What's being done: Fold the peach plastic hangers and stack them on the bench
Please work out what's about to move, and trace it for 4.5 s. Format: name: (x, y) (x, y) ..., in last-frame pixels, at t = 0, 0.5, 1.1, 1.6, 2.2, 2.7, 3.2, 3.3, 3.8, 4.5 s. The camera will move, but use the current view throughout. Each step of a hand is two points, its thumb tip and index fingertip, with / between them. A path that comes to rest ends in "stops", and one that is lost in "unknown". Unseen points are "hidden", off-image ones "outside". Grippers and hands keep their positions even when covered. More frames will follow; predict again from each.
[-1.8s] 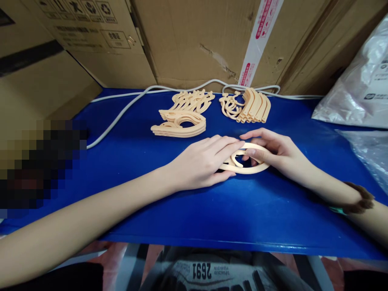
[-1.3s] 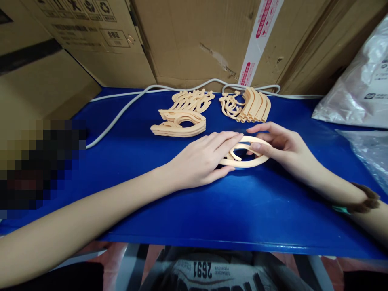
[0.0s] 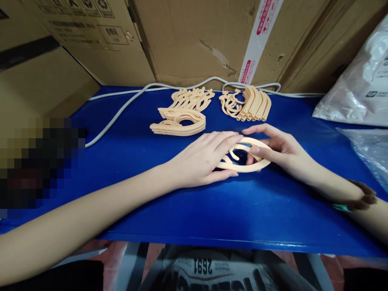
left hand: (237, 173)/(245, 140) (238, 179)/(243, 140) (239, 176)/(242, 140) (240, 175)/(244, 141) (241, 176)/(243, 142) (240, 179)/(244, 143) (237, 177)/(244, 144) (237, 177)/(244, 145) (240, 189)/(246, 144) (239, 171)/(245, 144)

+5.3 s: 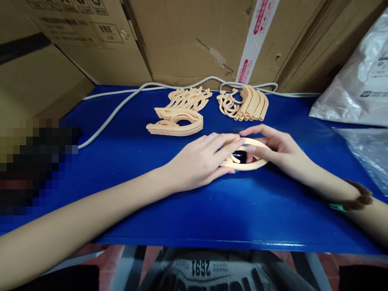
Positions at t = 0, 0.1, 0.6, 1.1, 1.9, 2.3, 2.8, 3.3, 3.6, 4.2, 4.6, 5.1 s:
peach plastic folding hanger: (236, 156) (237, 156) (236, 157) (236, 156) (240, 154) (241, 154) (240, 153) (241, 158) (246, 164) (245, 161) (247, 157) (247, 157)
left hand: (234, 167)/(243, 142) (233, 167)/(243, 142) (232, 167)/(242, 142) (232, 168)/(242, 142) (237, 170)/(243, 140) (238, 170)/(245, 143) (234, 164)/(236, 156) (233, 166)/(235, 161) (234, 167)/(238, 168) (235, 169)/(239, 148) (238, 171)/(230, 157) (237, 168)/(239, 148)
right hand: (249, 147)/(240, 135) (249, 146)/(239, 135) (249, 146)/(240, 135) (248, 147)/(240, 136) (252, 141)/(243, 127) (250, 140)/(242, 132) (250, 140)/(247, 134) (250, 144)/(242, 139) (244, 156)/(235, 155) (246, 150)/(243, 150) (251, 143)/(247, 140) (254, 141)/(249, 140)

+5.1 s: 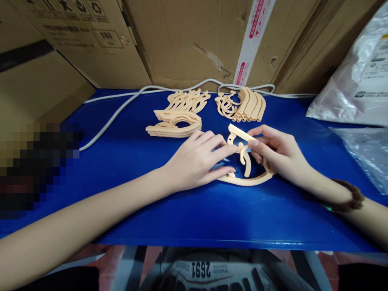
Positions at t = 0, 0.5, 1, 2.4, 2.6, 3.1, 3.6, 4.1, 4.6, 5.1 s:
peach plastic folding hanger: (244, 157) (247, 158) (251, 154) (244, 159) (246, 155) (243, 149) (243, 153) (250, 152) (236, 153) (229, 148)
left hand: (234, 168)/(236, 149) (234, 171)/(242, 146) (232, 175)/(239, 164) (232, 168)/(240, 167) (231, 161)/(238, 158) (234, 156)/(220, 156) (233, 150)/(245, 168) (245, 172)/(238, 181) (241, 188)/(220, 144) (234, 171)/(221, 135)
right hand: (250, 141)/(246, 140) (241, 154)/(240, 142) (241, 150)/(241, 137) (243, 150)/(231, 140) (245, 146)/(236, 133) (248, 144)/(248, 140) (247, 152)/(248, 143) (246, 162)/(245, 153) (267, 160)/(232, 133) (244, 151)/(239, 137)

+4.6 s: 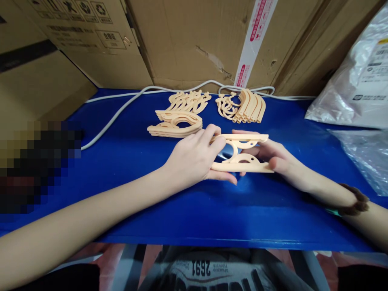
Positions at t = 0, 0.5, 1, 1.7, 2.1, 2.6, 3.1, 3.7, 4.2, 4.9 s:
peach plastic folding hanger: (236, 154) (229, 149) (230, 153) (194, 121) (185, 119) (191, 91) (225, 140) (225, 155) (225, 162) (177, 117)
left hand: (241, 188)/(221, 144) (234, 171)/(222, 136) (229, 168)/(236, 135) (198, 137)/(207, 108) (190, 134)/(198, 108) (207, 122)/(204, 72) (232, 169)/(237, 116) (233, 178)/(236, 131) (233, 180)/(241, 137) (186, 131)/(193, 97)
right hand: (267, 161)/(232, 134) (244, 152)/(239, 138) (248, 145)/(239, 141) (246, 147)/(238, 146) (245, 149)/(238, 149) (245, 151)/(235, 140) (246, 144)/(244, 150) (239, 155)/(244, 155) (238, 161)/(238, 159) (240, 160)/(234, 155)

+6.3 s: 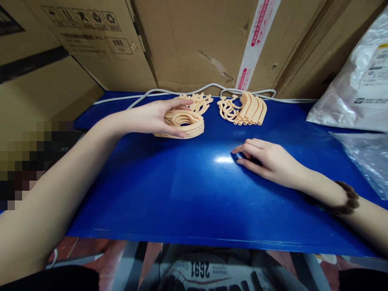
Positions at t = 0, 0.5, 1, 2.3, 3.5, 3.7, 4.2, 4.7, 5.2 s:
left hand: (188, 133)/(192, 102) (169, 115)/(175, 103) (166, 115)/(165, 113) (162, 119)/(161, 118) (158, 120)/(160, 117) (159, 116)/(159, 113) (164, 115)/(167, 114) (164, 114)/(164, 114) (163, 114)/(162, 114)

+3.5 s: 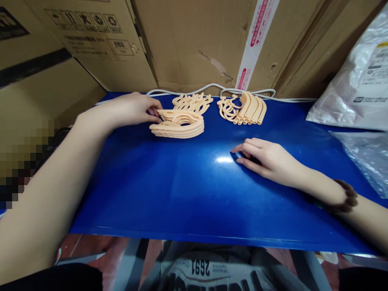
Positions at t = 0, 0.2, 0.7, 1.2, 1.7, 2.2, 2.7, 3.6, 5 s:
left hand: (159, 120)/(161, 117) (160, 116)/(160, 113) (165, 115)/(167, 114) (164, 114)/(164, 114) (164, 114)/(163, 114) (163, 114)/(162, 114) (163, 115)/(162, 114) (164, 119)/(162, 116) (164, 118)/(164, 115)

